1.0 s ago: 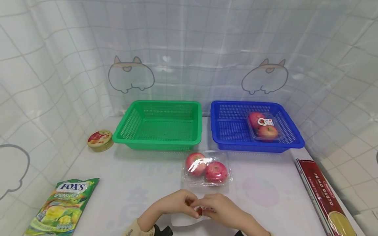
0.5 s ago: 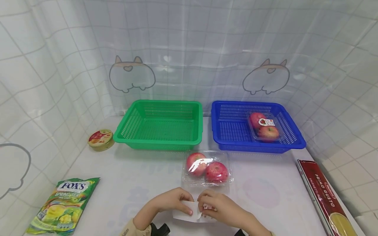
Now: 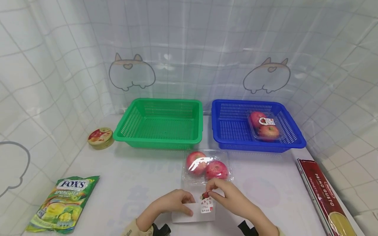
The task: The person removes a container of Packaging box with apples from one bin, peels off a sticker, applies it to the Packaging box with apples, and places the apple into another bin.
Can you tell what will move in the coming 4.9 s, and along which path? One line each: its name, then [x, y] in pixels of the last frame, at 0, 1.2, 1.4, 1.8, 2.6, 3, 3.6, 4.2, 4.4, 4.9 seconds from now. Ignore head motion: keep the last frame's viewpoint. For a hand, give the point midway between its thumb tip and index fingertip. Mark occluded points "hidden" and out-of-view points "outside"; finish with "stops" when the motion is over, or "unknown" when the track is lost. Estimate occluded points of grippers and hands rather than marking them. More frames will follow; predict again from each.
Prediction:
clear plastic box of two apples: [207, 167] [207, 167] [207, 167] [207, 167] [207, 167] [206, 166] [208, 167] [209, 169] [211, 165] [221, 159]
white and red fruit sticker: [206, 203] [206, 164] [206, 164] [207, 165] [206, 164] [206, 164] [206, 165] [209, 166] [211, 164] [225, 154]
left hand: [189, 213] [196, 159] [197, 161] [199, 170] [197, 161] [188, 156] [184, 154] [185, 153] [184, 150] [188, 150]
right hand: [203, 194] [202, 165] [203, 165] [203, 166] [207, 164] [216, 158] [220, 160] [225, 159] [227, 154] [239, 137]

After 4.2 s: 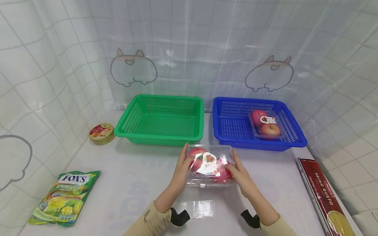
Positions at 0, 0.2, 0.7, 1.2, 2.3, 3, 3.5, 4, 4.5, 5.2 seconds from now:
clear plastic box of two apples: [210, 166] [212, 162] [222, 157] [227, 152] [232, 121] [239, 112] [236, 115] [234, 122] [234, 123] hidden
white and red fruit sticker: [209, 163] [212, 161] [225, 152] [230, 146] [236, 114] [243, 104] [239, 109] [236, 116] [235, 118] hidden
left hand: [185, 150] [185, 147] [189, 147] [201, 149] [212, 124] [212, 118] [217, 129] [216, 131] [215, 132] unknown
right hand: [225, 157] [227, 152] [240, 135] [242, 127] [244, 125] [250, 113] [248, 115] [243, 119] [243, 122] unknown

